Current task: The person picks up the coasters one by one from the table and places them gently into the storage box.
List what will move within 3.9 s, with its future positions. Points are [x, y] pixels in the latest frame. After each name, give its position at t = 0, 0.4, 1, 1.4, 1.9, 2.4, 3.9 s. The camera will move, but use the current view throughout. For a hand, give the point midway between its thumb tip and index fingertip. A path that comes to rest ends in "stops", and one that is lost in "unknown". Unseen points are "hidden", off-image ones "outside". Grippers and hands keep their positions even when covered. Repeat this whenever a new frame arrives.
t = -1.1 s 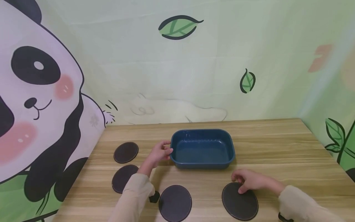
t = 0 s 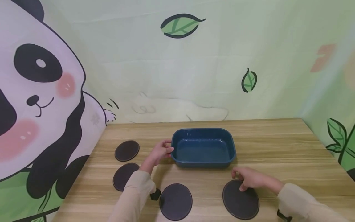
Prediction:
dark round coaster: [241, 200] [241, 199] [239, 192] [226, 179] [210, 158] [201, 148] [198, 149]
right hand: [230, 178] [233, 177] [231, 170] [223, 159] [213, 144] [207, 138] [204, 141]

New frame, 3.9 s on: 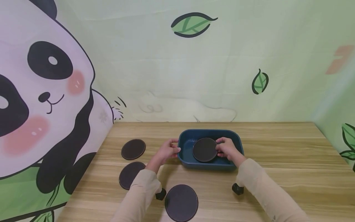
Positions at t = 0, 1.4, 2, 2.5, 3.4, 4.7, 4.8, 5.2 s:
right hand: [211, 142] [205, 146] [195, 158] [188, 173] [185, 184] [188, 183] [189, 182] [191, 181]

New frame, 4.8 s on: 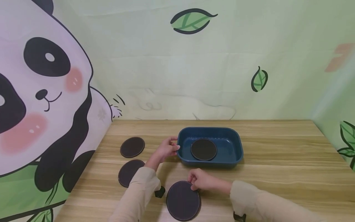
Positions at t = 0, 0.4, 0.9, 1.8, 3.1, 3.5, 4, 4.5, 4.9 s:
dark round coaster: [184, 200] [188, 200] [189, 187] [194, 152] [204, 148] stops
right hand: [188, 180] [190, 179] [193, 166] [201, 141] [210, 140] [210, 141] [212, 138] [223, 132] [231, 132]

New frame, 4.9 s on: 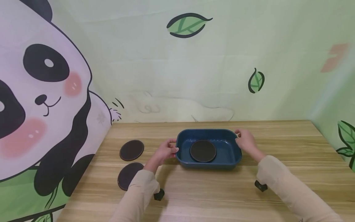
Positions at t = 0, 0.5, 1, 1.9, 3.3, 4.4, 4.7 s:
dark round coaster: [131, 176] [131, 176] [131, 176] [131, 176] [132, 177] [134, 174] [137, 168]
left hand: [176, 142] [176, 142] [163, 143] [132, 156] [127, 166] [128, 161] [130, 155]

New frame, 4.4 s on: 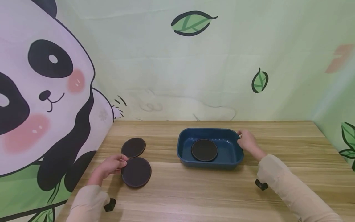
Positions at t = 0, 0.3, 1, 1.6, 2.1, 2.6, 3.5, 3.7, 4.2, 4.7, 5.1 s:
dark round coaster: [136, 172] [139, 166] [163, 150] [188, 147] [198, 146] [204, 147] stops
left hand: [130, 158] [132, 153] [153, 140] [176, 136] [186, 136] [192, 137] [192, 136] [192, 136] [193, 139] [192, 137] [190, 133]

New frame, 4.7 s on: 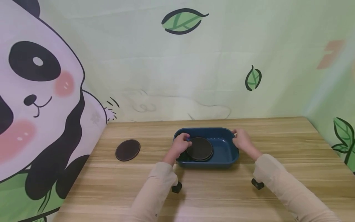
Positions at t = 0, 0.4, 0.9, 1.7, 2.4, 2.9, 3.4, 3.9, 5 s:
dark round coaster: [128, 150] [128, 150] [128, 150] [128, 150] [128, 150] [128, 150] [131, 155] [134, 158] [136, 159]
left hand: [187, 137] [185, 133] [170, 126] [144, 133] [131, 141] [132, 146] [133, 151] [129, 150] [129, 151]

